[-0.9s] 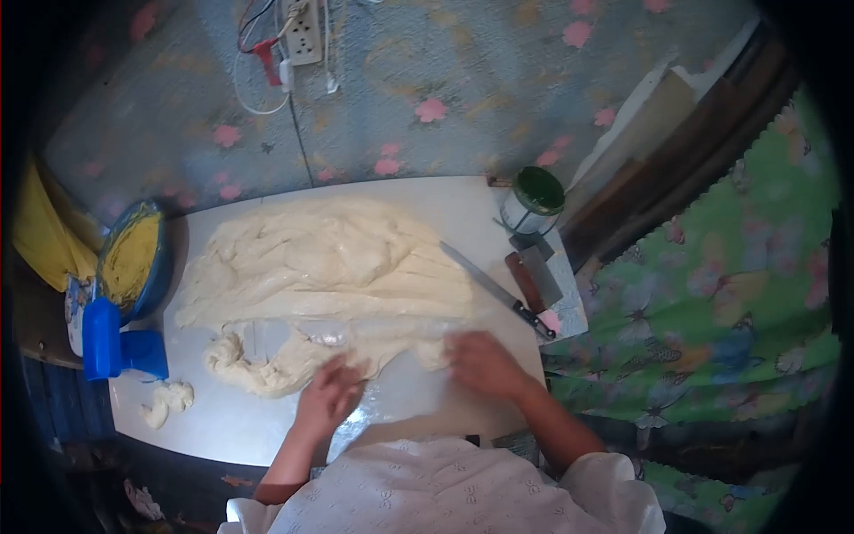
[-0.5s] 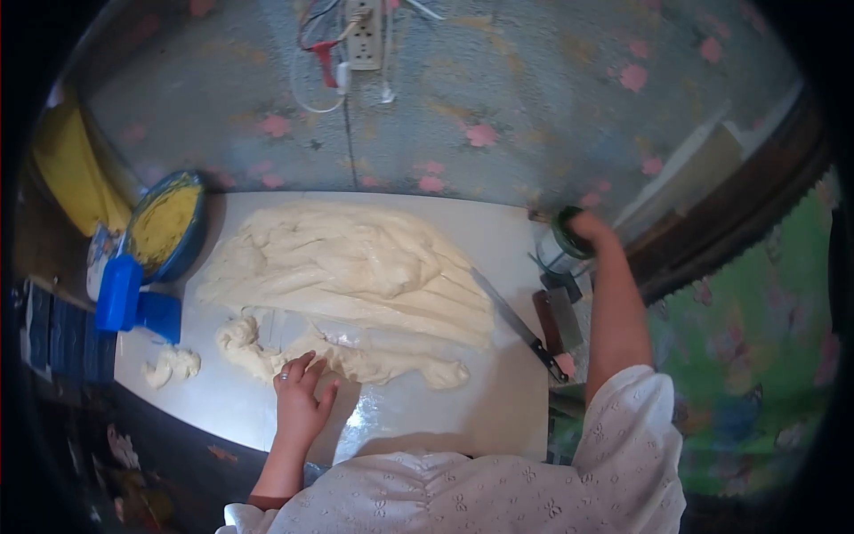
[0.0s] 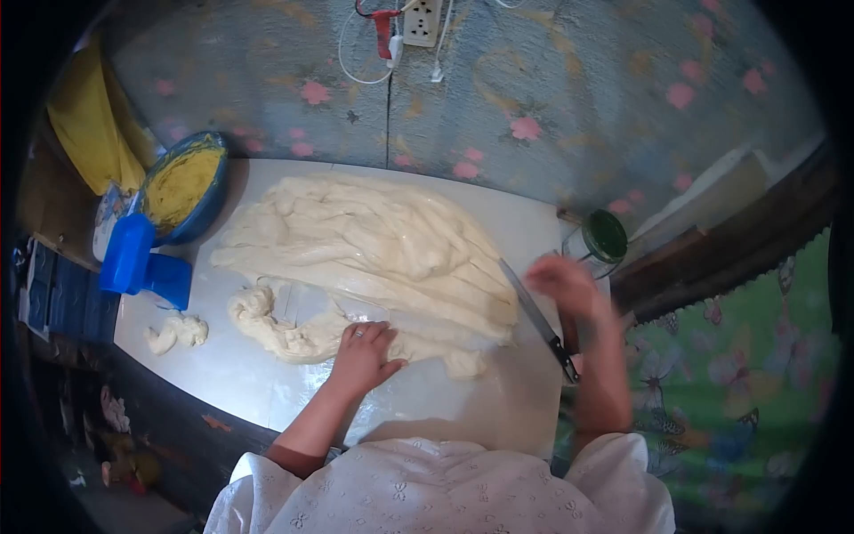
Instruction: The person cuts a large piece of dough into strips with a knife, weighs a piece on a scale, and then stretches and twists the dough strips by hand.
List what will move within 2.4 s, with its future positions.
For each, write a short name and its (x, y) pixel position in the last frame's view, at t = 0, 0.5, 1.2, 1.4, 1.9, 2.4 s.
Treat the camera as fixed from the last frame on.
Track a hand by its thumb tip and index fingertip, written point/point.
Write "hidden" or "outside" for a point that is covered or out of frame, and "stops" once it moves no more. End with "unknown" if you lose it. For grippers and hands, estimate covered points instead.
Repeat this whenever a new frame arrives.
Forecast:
left hand: (401, 362)/(393, 333) (397, 378)/(389, 339) (396, 335)/(395, 316) (399, 353)/(401, 326) (381, 384)/(384, 361) (421, 343)/(424, 325)
right hand: (533, 283)/(528, 279) (442, 371)/(458, 342) (433, 363)/(438, 331) (435, 373)/(425, 348) (449, 385)/(444, 362) (450, 348)/(452, 333)

